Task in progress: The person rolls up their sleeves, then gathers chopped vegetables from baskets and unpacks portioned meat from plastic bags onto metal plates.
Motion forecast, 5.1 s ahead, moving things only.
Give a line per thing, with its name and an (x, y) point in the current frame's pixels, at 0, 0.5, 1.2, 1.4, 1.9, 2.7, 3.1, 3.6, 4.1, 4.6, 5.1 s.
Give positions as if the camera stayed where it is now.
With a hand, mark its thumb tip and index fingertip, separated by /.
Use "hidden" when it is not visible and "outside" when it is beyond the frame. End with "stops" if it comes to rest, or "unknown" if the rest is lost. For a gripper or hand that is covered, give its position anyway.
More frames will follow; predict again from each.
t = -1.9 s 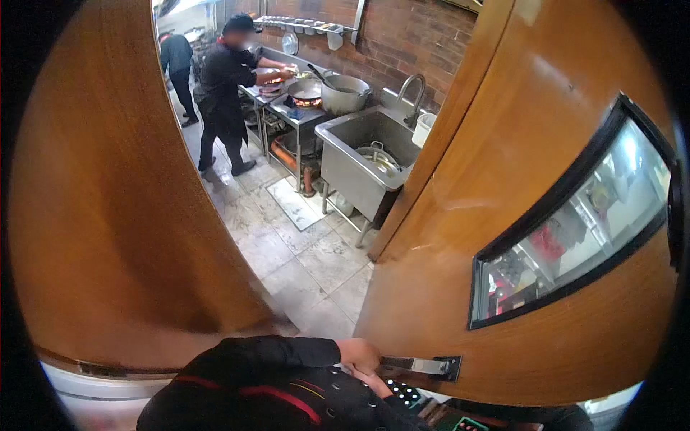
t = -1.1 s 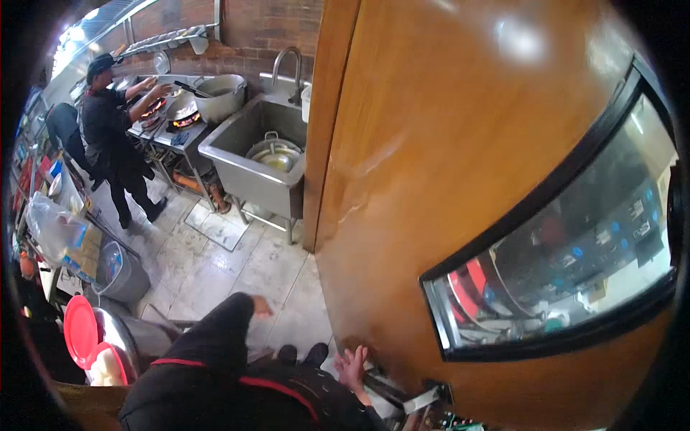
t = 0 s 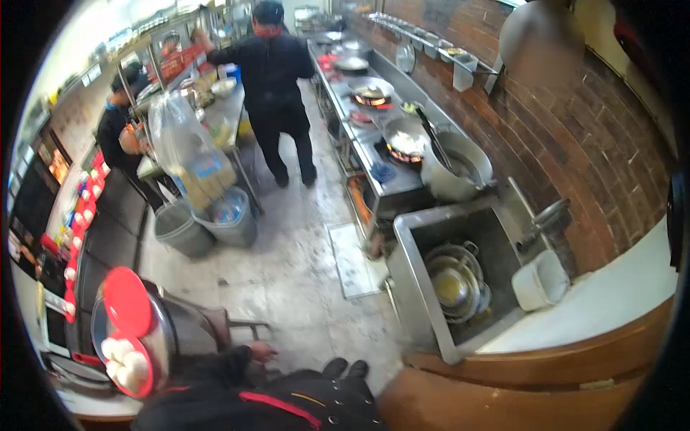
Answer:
left hand: (276, 351)/(277, 353) (319, 306)/(318, 305) (258, 325)/(259, 326) (238, 290)/(242, 291) (215, 282)/(221, 284) (181, 255)/(185, 259) (155, 247)/(159, 251) (127, 230)/(129, 232) (122, 218)/(125, 220) (113, 232)/(114, 235) (112, 188)/(115, 190)
right hand: (396, 407)/(402, 404) (362, 307)/(361, 303) (306, 251)/(315, 256) (308, 246)/(313, 250) (279, 223)/(286, 227) (171, 207)/(172, 208) (179, 212)/(184, 213) (142, 202)/(146, 207) (142, 188)/(147, 190) (118, 186)/(125, 183) (125, 181)/(134, 177)

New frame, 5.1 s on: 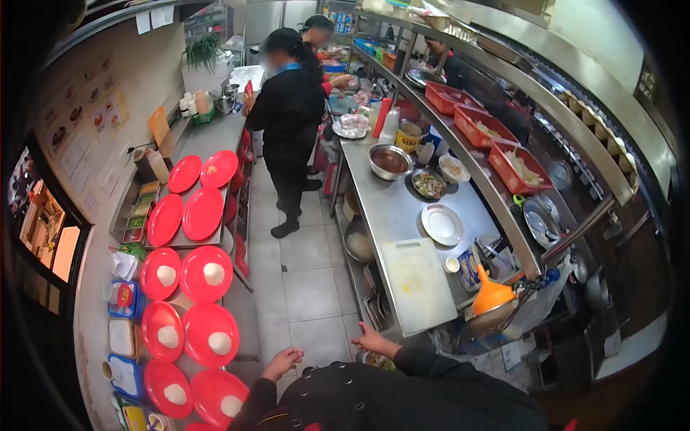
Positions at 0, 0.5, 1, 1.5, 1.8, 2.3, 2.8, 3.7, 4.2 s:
left hand: (299, 350)/(302, 351) (289, 328)/(291, 329) (279, 278)/(281, 280) (279, 205)/(282, 209) (284, 176)/(287, 179) (291, 173)/(292, 177) (310, 155)/(312, 159) (295, 139)/(294, 142) (295, 139)/(298, 142)
right hand: (351, 341)/(357, 324) (345, 293)/(342, 294) (333, 230)/(339, 234) (345, 226)/(348, 230) (334, 212)/(334, 213) (324, 149)/(324, 154) (344, 118)/(344, 120) (340, 111)/(341, 114) (349, 114)/(348, 116)

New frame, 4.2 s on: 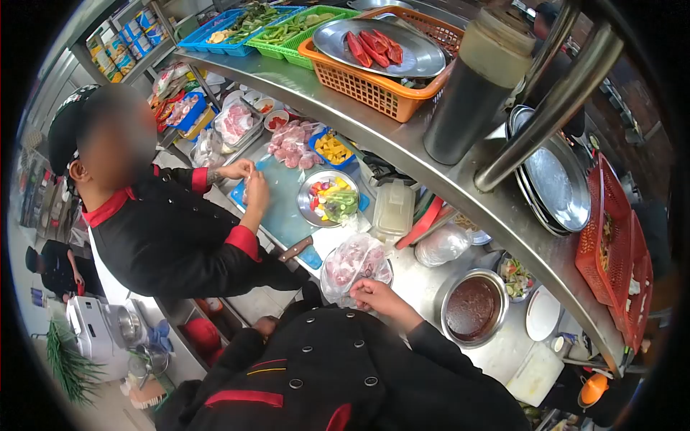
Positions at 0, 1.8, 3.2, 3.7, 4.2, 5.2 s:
left hand: (277, 326)/(282, 321) (267, 220)/(276, 218) (348, 349)/(353, 351) (217, 263)/(222, 265) (191, 247)/(199, 249) (195, 200)/(204, 204)
right hand: (353, 292)/(352, 292) (294, 262)/(290, 261) (290, 304)/(294, 303) (277, 337)/(283, 337) (251, 325)/(255, 326) (224, 271)/(230, 271)

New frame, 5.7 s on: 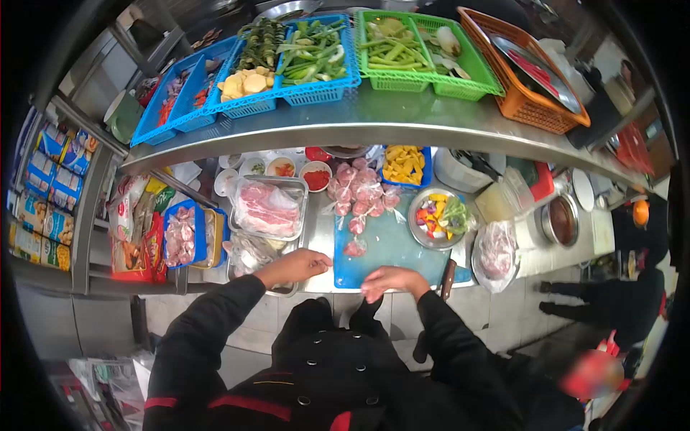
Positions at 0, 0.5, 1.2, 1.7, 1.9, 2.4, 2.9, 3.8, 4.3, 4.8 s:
left hand: (327, 266)/(330, 263) (356, 178)/(360, 177) (306, 147)/(299, 145) (319, 179)/(323, 188) (388, 234)/(385, 242) (486, 230)/(503, 242) outside (171, 2)/(175, 16) (355, 149)/(348, 142) (314, 243)/(310, 241)
right hand: (364, 285)/(365, 292) (300, 238)/(306, 221) (248, 275)/(239, 269) (258, 271)/(251, 269) (249, 272)/(237, 270) (234, 282)/(230, 288) (194, 328)/(171, 311) (168, 374)/(153, 377) (148, 367)/(139, 344) (204, 364)/(194, 357)

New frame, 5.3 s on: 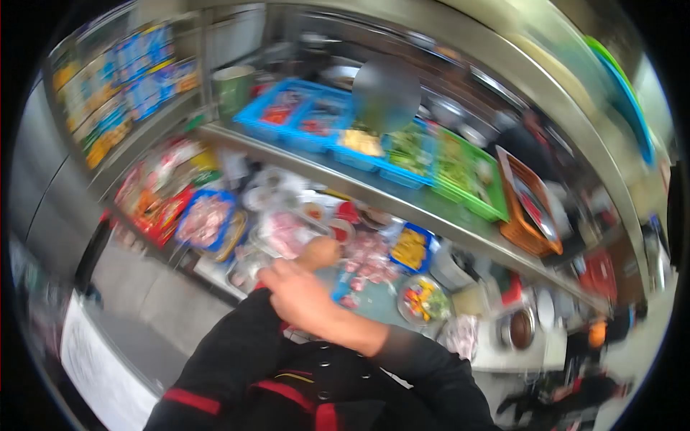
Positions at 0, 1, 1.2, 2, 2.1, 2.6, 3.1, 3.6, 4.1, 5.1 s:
left hand: (337, 251)/(333, 250) (378, 422)/(377, 417) (377, 418)/(382, 414) outside/(453, 426) outside/(441, 430) outside outside outside outside (362, 365)/(354, 365)
right hand: (274, 294)/(259, 277) (336, 384)/(335, 388) (341, 385)/(339, 388) (545, 355)/(543, 355) (561, 360)/(559, 360) (502, 370)/(501, 373) (460, 378)/(463, 379) (559, 368)/(554, 371) (525, 335)/(527, 338) (440, 332)/(439, 330)

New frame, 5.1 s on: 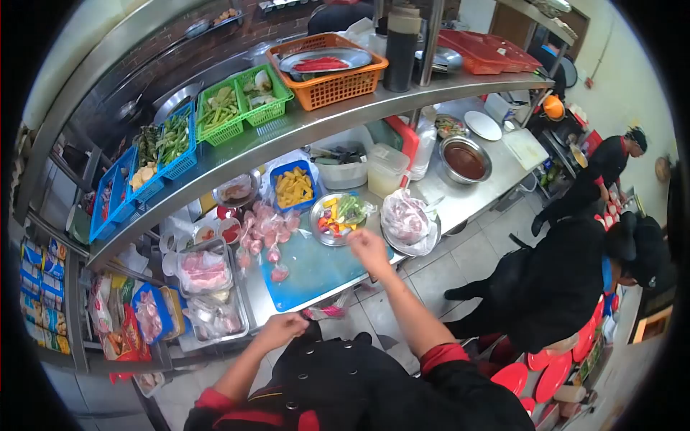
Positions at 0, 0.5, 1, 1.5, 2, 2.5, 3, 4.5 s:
round metal plate of chopped vegetables: (339, 219) (339, 219) (334, 216) (338, 221) (334, 232) stops
small plastic bag of portioned meat: (279, 274) (279, 274) (279, 274) (279, 274) (276, 272) (258, 281) (230, 272) hidden
rectangular metal tray with bagged slab of meat: (205, 269) (205, 269) (205, 269) (205, 269) (205, 269) (205, 269) (205, 269) (211, 322)
left hand: (308, 322)/(306, 326) (291, 288)/(293, 293) (303, 257)/(300, 251) (307, 251)/(304, 250) (284, 271)/(272, 265) (255, 281)/(249, 279) (225, 299)/(223, 291) (173, 350)/(185, 343)
right hand: (353, 236)/(351, 236) (344, 275)/(343, 273) (327, 246)/(328, 240) (349, 239)/(347, 246) (336, 270)/(337, 277) (288, 289)/(289, 291) (237, 262)/(238, 258) (219, 285)/(215, 284)

